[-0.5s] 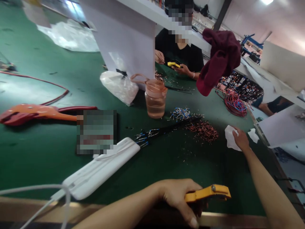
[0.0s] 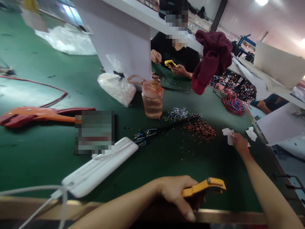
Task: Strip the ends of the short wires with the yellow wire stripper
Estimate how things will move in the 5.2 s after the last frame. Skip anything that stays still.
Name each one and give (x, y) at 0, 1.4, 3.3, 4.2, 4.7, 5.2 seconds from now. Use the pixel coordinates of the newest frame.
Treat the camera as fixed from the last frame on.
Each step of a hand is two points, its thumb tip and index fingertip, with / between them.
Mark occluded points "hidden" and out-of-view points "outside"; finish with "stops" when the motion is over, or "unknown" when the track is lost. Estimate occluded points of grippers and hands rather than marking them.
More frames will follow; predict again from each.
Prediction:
yellow wire stripper: (204, 189) (208, 217) (207, 206) (208, 198) (206, 188) (204, 179)
white tissue: (230, 136) (162, 153) hidden (227, 129) stops
left hand: outside/(202, 209) outside outside outside/(195, 214) outside/(201, 206) (191, 215)/(204, 195)
right hand: (234, 135)/(232, 132) (156, 164)/(147, 159) unknown

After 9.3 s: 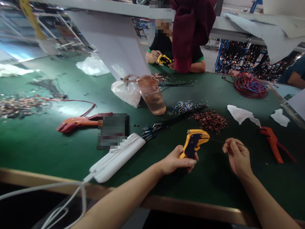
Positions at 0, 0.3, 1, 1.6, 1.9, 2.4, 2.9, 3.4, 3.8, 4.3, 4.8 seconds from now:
yellow wire stripper: (193, 143) (188, 138) (194, 145) (194, 147) (192, 143) (183, 134) (190, 139) (193, 142) (194, 141) (195, 144) (191, 141)
short black wire: (223, 141) (223, 141) (223, 141) (223, 143) (223, 141) (232, 144) (233, 150) (227, 154) (239, 178) (231, 188) (244, 183)
left hand: (196, 164)/(195, 163) (194, 158)/(193, 157) (193, 170)/(201, 160) (196, 168)/(198, 166) (195, 165)/(199, 160) (189, 155)/(197, 143) (194, 162)/(201, 150) (196, 167)/(203, 155) (200, 166)/(203, 153) (203, 168)/(203, 158) (201, 158)/(198, 156)
right hand: (231, 140)/(227, 145) (232, 139)/(228, 143) (231, 139)/(226, 143) (230, 140)/(226, 144) (230, 140)/(226, 143) (226, 142)/(223, 147) (223, 148)/(220, 151) (214, 152)/(212, 155) (219, 154)/(216, 155) (210, 161)/(204, 160) (213, 157)/(209, 158)

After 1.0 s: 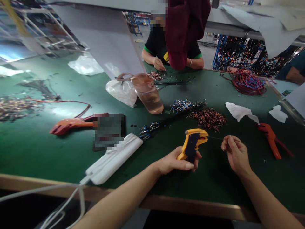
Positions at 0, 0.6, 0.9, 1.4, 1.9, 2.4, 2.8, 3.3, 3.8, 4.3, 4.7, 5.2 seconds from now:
yellow wire stripper: (193, 144) (193, 146) (190, 141) (180, 133) (188, 138) (191, 141) (192, 140) (193, 142) (189, 140) (184, 137) (183, 138) (180, 136)
short black wire: (221, 139) (221, 140) (221, 138) (230, 142) (231, 148) (225, 152) (238, 175) (230, 186) (243, 181) (207, 167) (212, 164) (211, 166)
left hand: (191, 169)/(199, 159) (195, 167)/(196, 164) (193, 164)/(197, 159) (187, 154)/(195, 141) (192, 161)/(199, 148) (194, 166)/(202, 153) (198, 165)/(202, 151) (202, 167)/(202, 156) (199, 157)/(197, 154) (191, 161)/(199, 146) (188, 166)/(204, 146) (190, 152)/(197, 150)
right hand: (229, 137)/(225, 140) (228, 137)/(224, 142) (228, 137)/(224, 141) (225, 140)/(221, 144) (221, 145)/(218, 148) (213, 150)/(211, 153) (217, 152)/(214, 154) (208, 159)/(202, 159) (212, 155)/(208, 157) (192, 176)/(192, 181) (196, 172)/(193, 174) (197, 172)/(194, 175)

